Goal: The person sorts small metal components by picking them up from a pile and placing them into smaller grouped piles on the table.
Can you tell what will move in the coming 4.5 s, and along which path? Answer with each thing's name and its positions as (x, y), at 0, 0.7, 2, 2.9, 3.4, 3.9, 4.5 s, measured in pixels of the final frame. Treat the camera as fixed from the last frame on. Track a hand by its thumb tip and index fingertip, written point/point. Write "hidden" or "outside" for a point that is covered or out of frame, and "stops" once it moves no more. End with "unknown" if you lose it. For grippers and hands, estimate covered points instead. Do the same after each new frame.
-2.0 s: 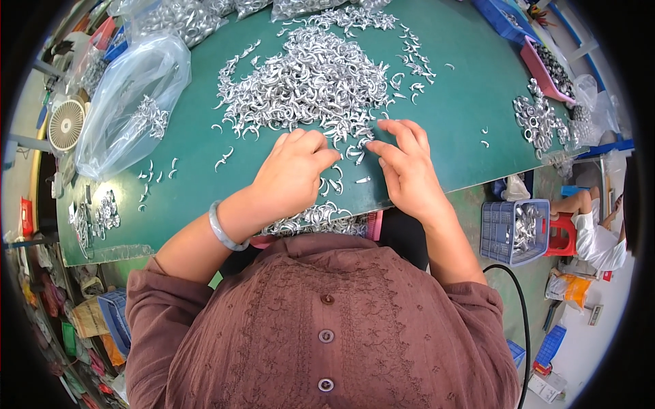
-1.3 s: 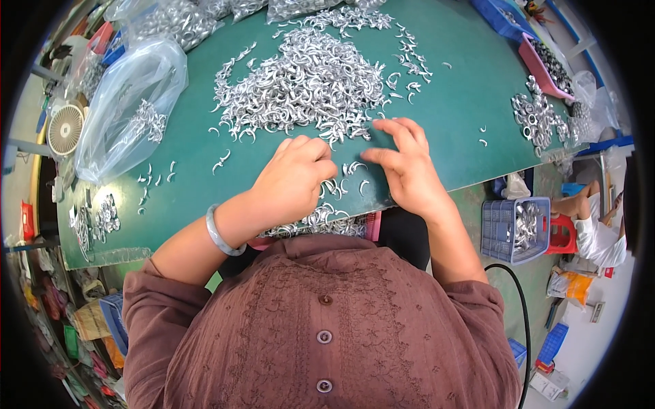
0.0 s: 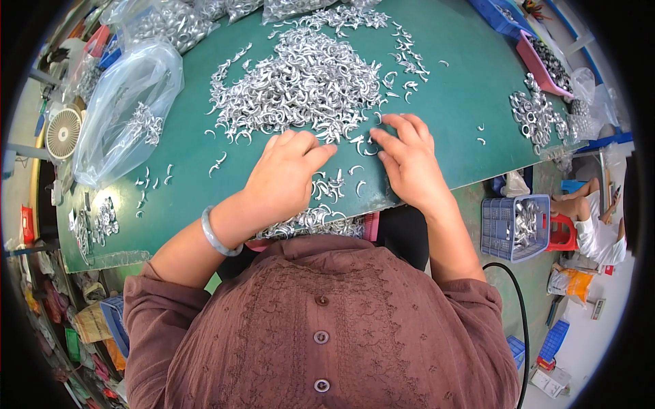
small curved silver metal piece: hidden hidden hidden (371, 131) (368, 138) (367, 132) (471, 111)
left hand: (303, 169)/(331, 154) (290, 165)/(314, 158) (291, 162)/(316, 151) (290, 165)/(316, 153) (287, 169)/(312, 157) (285, 169)/(310, 156) (280, 166)/(303, 154)
right hand: (383, 154)/(375, 136) (374, 145)/(354, 133) (384, 158)/(358, 150) (405, 149)/(384, 130) (387, 144)/(381, 136) (386, 140)/(386, 139) (484, 110)/(481, 108)

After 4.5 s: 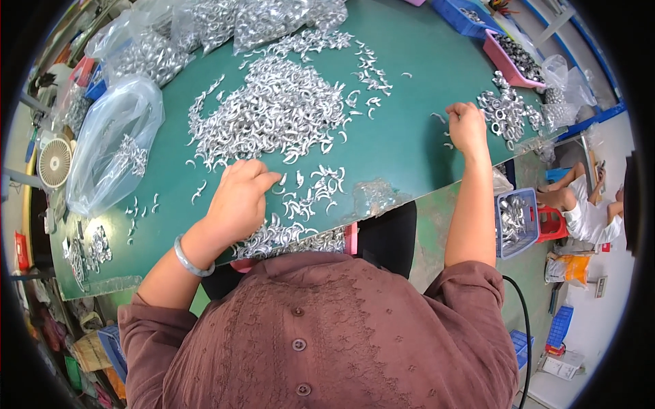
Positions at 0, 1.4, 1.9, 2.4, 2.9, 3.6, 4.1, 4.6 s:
bunch of curved silver metal pieces: (312, 192) (312, 192) (312, 192) (297, 200) (282, 226) (276, 230) (275, 237) (281, 240)
left hand: (255, 190)/(276, 178) (262, 182)/(258, 181) (265, 183)/(270, 179) (258, 183)/(281, 176) (275, 200)/(295, 200) (270, 211)/(286, 213) (270, 207)/(285, 207) (269, 203)/(282, 201)
right hand: (451, 114)/(448, 112) (291, 203)/(286, 175) (312, 196)/(293, 175) (324, 178)/(305, 156) (305, 216)/(293, 193) (305, 227)/(292, 210) (304, 240)/(292, 224) (329, 126)/(328, 97)

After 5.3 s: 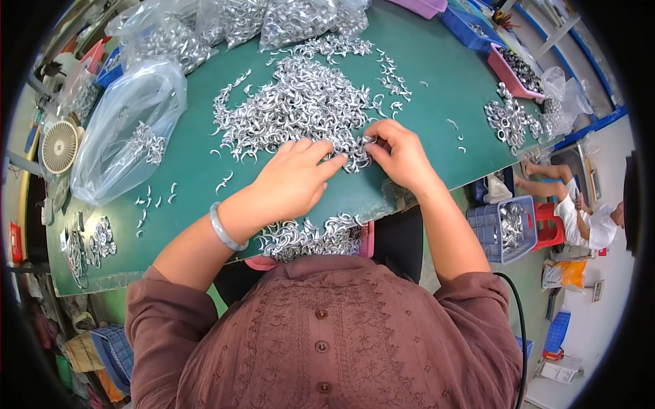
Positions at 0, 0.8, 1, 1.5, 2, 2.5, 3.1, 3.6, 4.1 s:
left hand: (320, 182)/(339, 162) (311, 187)/(324, 178) (312, 191)/(322, 181) (308, 191)/(323, 182) (296, 185)/(314, 182) (295, 181)/(324, 176) (296, 183)/(321, 179) (295, 180)/(318, 177) (285, 169)/(305, 164)
right hand: (368, 149)/(368, 135) (373, 183)/(368, 170) (357, 185)/(358, 171) (382, 189)/(373, 179) (368, 190)/(355, 183) (371, 184)/(355, 177) (366, 193)/(347, 186) (363, 178)/(346, 168) (357, 180)/(334, 171)

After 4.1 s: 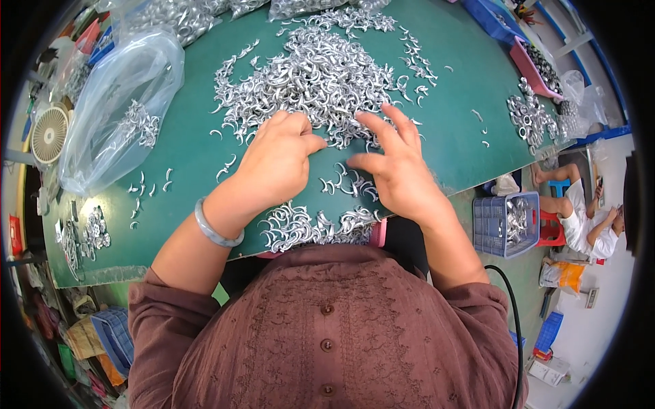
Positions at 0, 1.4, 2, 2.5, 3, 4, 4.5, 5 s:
left hand: (296, 153)/(318, 147) (299, 155)/(326, 140) (301, 156)/(326, 143) (301, 156)/(331, 137) (310, 160)/(340, 148) (315, 160)/(348, 148) (322, 171)/(351, 165) (335, 172)/(360, 160)
right hand: (376, 169)/(351, 157) (391, 156)/(374, 149) (379, 162)/(374, 155) (372, 155)/(362, 141) (377, 158)/(368, 147) (391, 165)/(370, 155) (400, 167)/(381, 156) (395, 172)/(373, 159)

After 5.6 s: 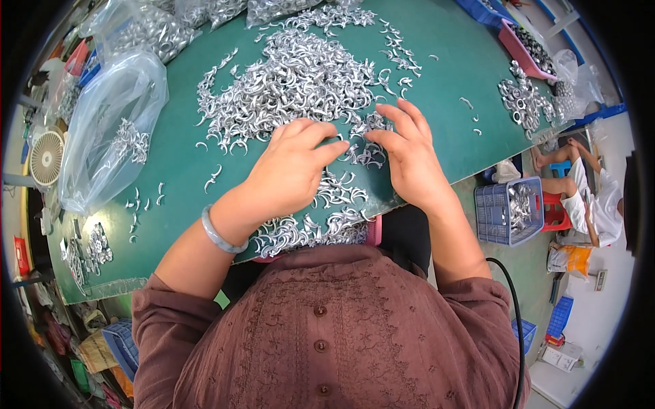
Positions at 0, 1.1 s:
left hand: (315, 162)/(340, 149) (340, 183)/(359, 166)
right hand: (389, 147)/(370, 139) (401, 161)/(382, 150)

